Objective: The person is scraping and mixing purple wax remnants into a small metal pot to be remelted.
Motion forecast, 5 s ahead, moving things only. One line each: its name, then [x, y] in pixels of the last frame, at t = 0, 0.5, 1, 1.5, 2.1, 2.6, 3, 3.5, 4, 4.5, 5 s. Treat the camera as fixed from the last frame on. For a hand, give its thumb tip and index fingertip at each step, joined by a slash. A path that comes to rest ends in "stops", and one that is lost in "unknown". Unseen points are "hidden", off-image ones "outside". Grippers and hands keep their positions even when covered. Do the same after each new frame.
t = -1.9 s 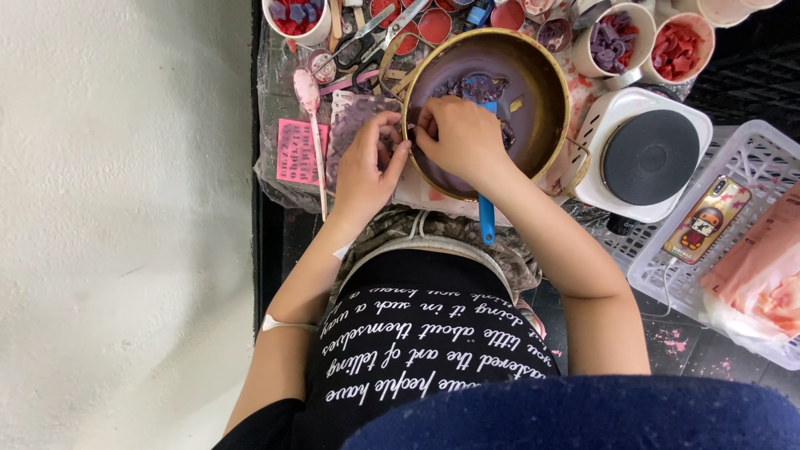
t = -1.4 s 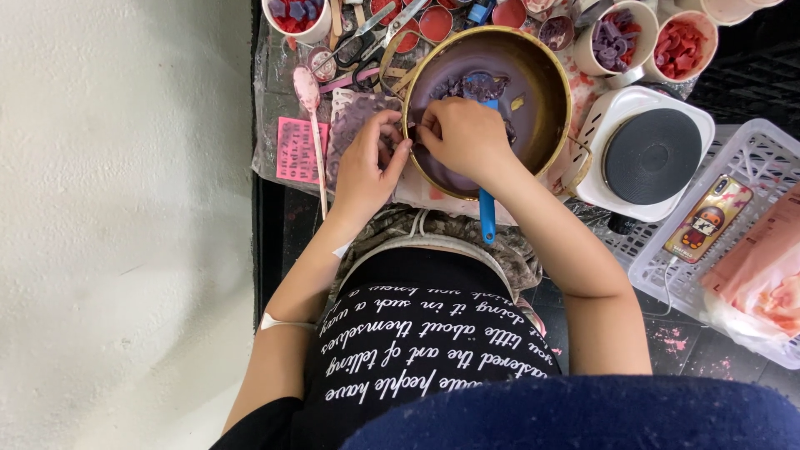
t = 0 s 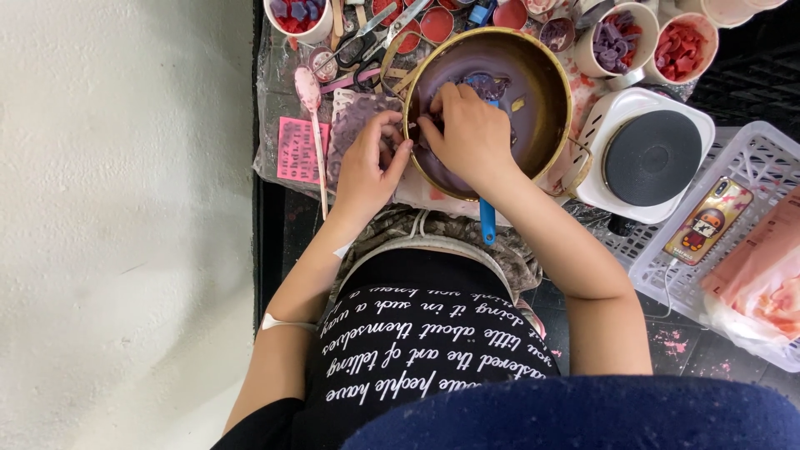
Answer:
blue silicone spatula: [488, 204] [488, 204] [488, 204] [488, 204] [488, 204] [488, 204] [494, 168] [552, 177] [593, 112] [521, 64] [535, 59]
purple wax sheet: [485, 105] [482, 109] [476, 110] [466, 112] [468, 112] [484, 113] [482, 118] [482, 129] [484, 135] [495, 139] [490, 145]
left hand: [410, 144]/[397, 114] [410, 144]/[396, 114] [410, 145]/[397, 115] [424, 147]/[413, 117] [452, 92]/[436, 104] [481, 70]/[477, 67] [480, 88]/[476, 85] [471, 96]/[466, 94] [470, 130]/[470, 126] [466, 152]/[472, 147] [455, 143]/[458, 136]
right hand: [427, 119]/[442, 113] [432, 108]/[446, 102] [445, 115]/[459, 112] [454, 126]/[470, 124] [456, 139]/[473, 137] [454, 148]/[470, 145] [462, 167]/[492, 145] [533, 180]/[533, 156] [608, 126]/[606, 86] [533, 60]/[530, 53] [533, 111]/[533, 111]

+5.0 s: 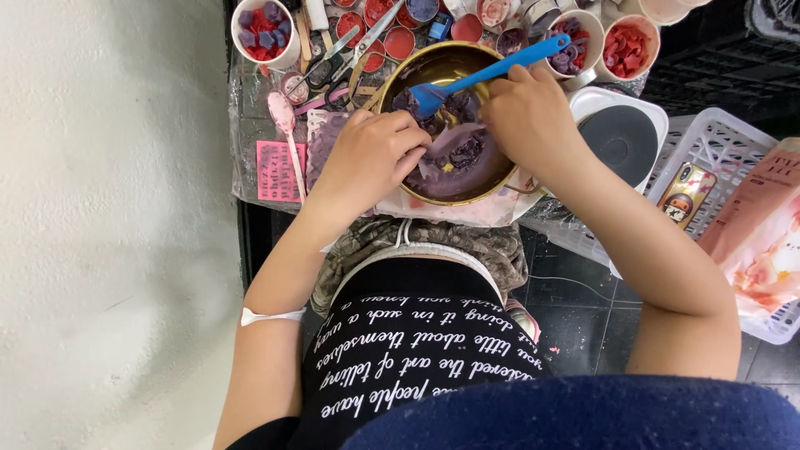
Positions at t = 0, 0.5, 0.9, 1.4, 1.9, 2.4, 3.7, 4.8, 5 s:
purple wax sheet: [455, 153] [448, 153] [455, 158] [441, 155] [433, 139] [440, 138] [431, 127] [444, 125] [445, 124]
left hand: [422, 153]/[424, 146] [431, 144]/[435, 103] [474, 178]/[471, 151] [442, 158]/[440, 140] [427, 148]/[422, 114] [443, 164]/[440, 119] [396, 127]/[395, 109] [384, 142]/[380, 136] [387, 133]/[378, 132]
right hand: [495, 118]/[495, 118] [494, 149]/[492, 144] [483, 161]/[481, 154] [468, 177]/[481, 157] [449, 159]/[453, 138] [454, 141]/[450, 118] [428, 160]/[426, 152] [487, 138]/[488, 127] [481, 152]/[484, 140]

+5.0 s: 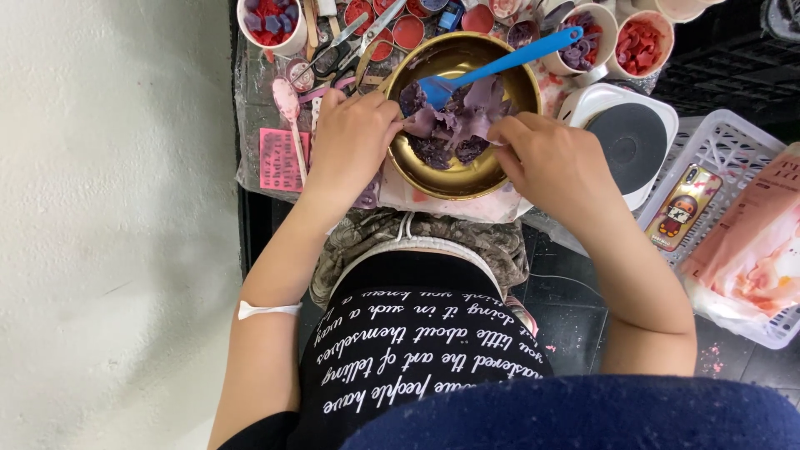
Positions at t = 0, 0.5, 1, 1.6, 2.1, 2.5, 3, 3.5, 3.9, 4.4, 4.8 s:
long pink spoon: [296, 136] [296, 136] [296, 136] [296, 136] [296, 136] [289, 143] [279, 137] [268, 136] [248, 124] [405, 147] [408, 149]
purple wax sheet: [458, 120] [485, 109] [431, 137] stops
left hand: [399, 127]/[391, 126] [413, 106]/[413, 102] [380, 104]/[379, 100] [327, 125]/[330, 118] [286, 147]/[278, 141] [299, 165]/[283, 154] [292, 146]/[262, 137] [272, 145]/[249, 137] [243, 135]/[234, 129] [394, 160]/[396, 144] [400, 162]/[401, 149]
right hand: [496, 151]/[500, 139] [409, 143]/[411, 135] [395, 120]/[398, 116] [384, 156]/[401, 158] [381, 155]/[399, 161] [426, 142]/[436, 142] [438, 166]/[438, 158] [441, 167]/[440, 160] [442, 169]/[441, 160] [451, 132]/[444, 91] [454, 136]/[457, 121]

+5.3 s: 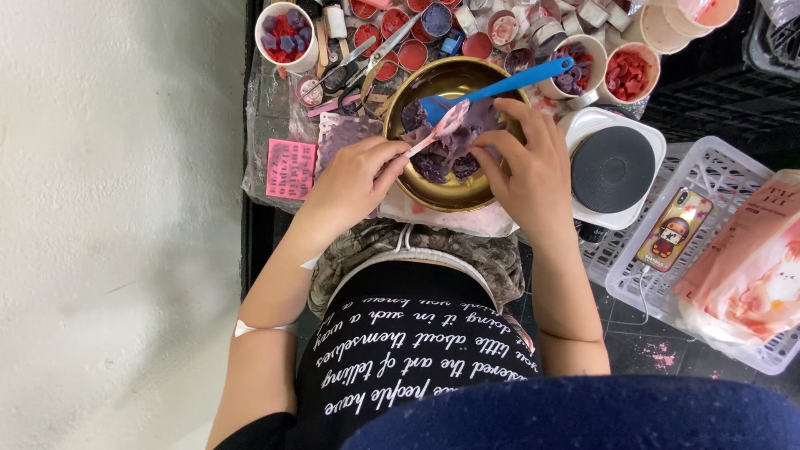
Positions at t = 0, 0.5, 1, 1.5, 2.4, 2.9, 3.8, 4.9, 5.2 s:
long pink spoon: [414, 150] [415, 155] [414, 154] [425, 158] [419, 161] [421, 167] [396, 157] [348, 146] [252, 142]
left hand: [406, 162]/[406, 150] [405, 166]/[407, 154] [403, 164]/[405, 152] [417, 173]/[416, 156] [412, 171]/[416, 157] [410, 175]/[415, 165] [391, 165]/[392, 151] [344, 157]/[341, 147] [252, 147]/[248, 139]
right hand: [475, 154]/[485, 141] [456, 146]/[464, 107] [454, 148]/[472, 105] [450, 148]/[467, 104] [452, 145]/[465, 111] [461, 147]/[466, 117] [472, 147]/[473, 133] [466, 150]/[469, 142] [459, 152]/[471, 150]

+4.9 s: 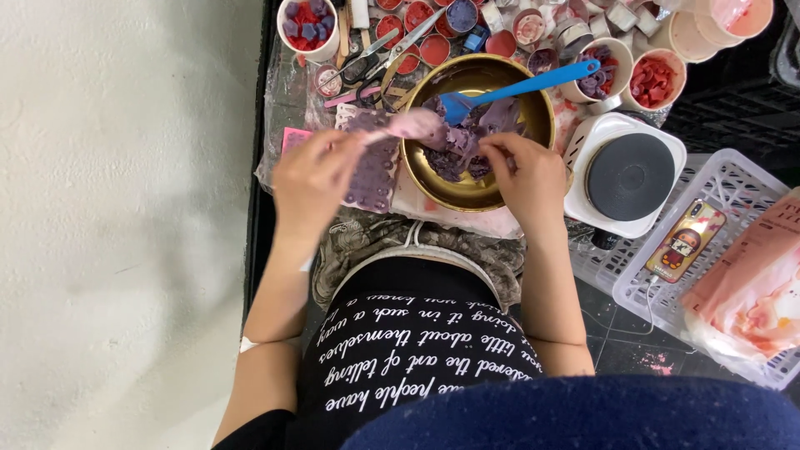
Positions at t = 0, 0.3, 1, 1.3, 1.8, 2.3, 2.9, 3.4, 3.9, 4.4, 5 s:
long pink spoon: [365, 138] [267, 129] [291, 133] stops
black-handled scissors: [389, 58] [389, 58] [389, 58] [389, 58] [389, 58] [398, 47] stops
left hand: [360, 148]/[357, 139] [267, 133]/[263, 125] [349, 118]/[337, 104] [377, 92]/[351, 98] [357, 79]/[345, 81] [381, 104]/[379, 84] [373, 97]/[369, 89] [370, 93]/[364, 86] [447, 144]/[434, 136] [368, 109]/[369, 85] [369, 93]/[364, 84]
right hand: [484, 148]/[488, 141] [478, 150]/[490, 148] [469, 158]/[478, 153] [466, 160]/[475, 154] [465, 161]/[475, 155] [464, 164]/[472, 157] [464, 164]/[472, 157] [464, 165]/[472, 158] [477, 159]/[485, 153] [479, 165]/[487, 159] [476, 166]/[487, 161]

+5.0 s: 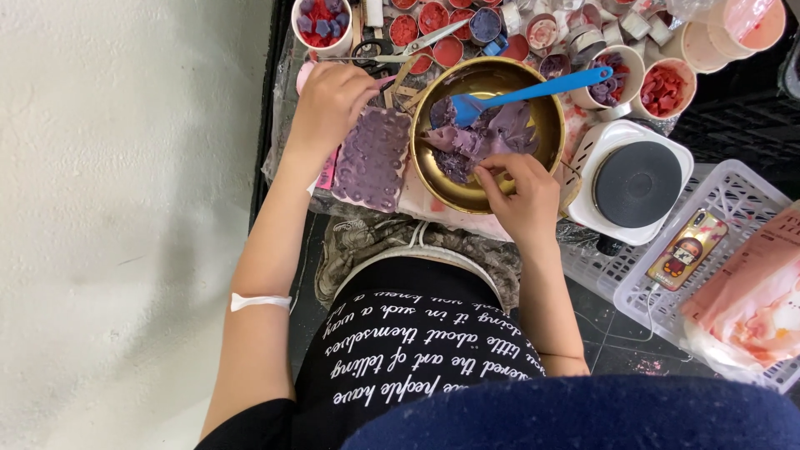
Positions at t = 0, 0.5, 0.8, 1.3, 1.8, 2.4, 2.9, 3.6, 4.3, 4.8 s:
gold metal pot: [486, 135] [486, 135] [486, 135] [486, 135] [486, 135] [486, 135] [486, 135] [486, 135] [484, 137] [566, 137]
blue silicone spatula: [530, 91] [530, 91] [530, 91] [530, 91] [530, 91] [530, 91] [530, 91] [530, 91] [530, 91] [617, 95]
purple wax sheet: [482, 136] [482, 136] [482, 136] [482, 136] [482, 136] [482, 136] [482, 136] [482, 136] [482, 136] [553, 144]
left hand: [375, 93]/[371, 84] [452, 164]/[441, 156] [353, 96]/[353, 78] [351, 84]/[346, 80] [382, 107]/[395, 96] [360, 101]/[364, 93] [369, 90]/[365, 88] [424, 119]/[419, 91] [428, 106]/[413, 57] [491, 91]/[490, 35]
right hand: [478, 170]/[489, 165] [477, 174]/[484, 168] [477, 175]/[485, 168] [477, 174]/[485, 169] [478, 174]/[486, 168] [477, 175]/[485, 169] [480, 175]/[487, 169] [507, 177]/[520, 180] [481, 226]/[491, 201] [568, 231]/[574, 235]

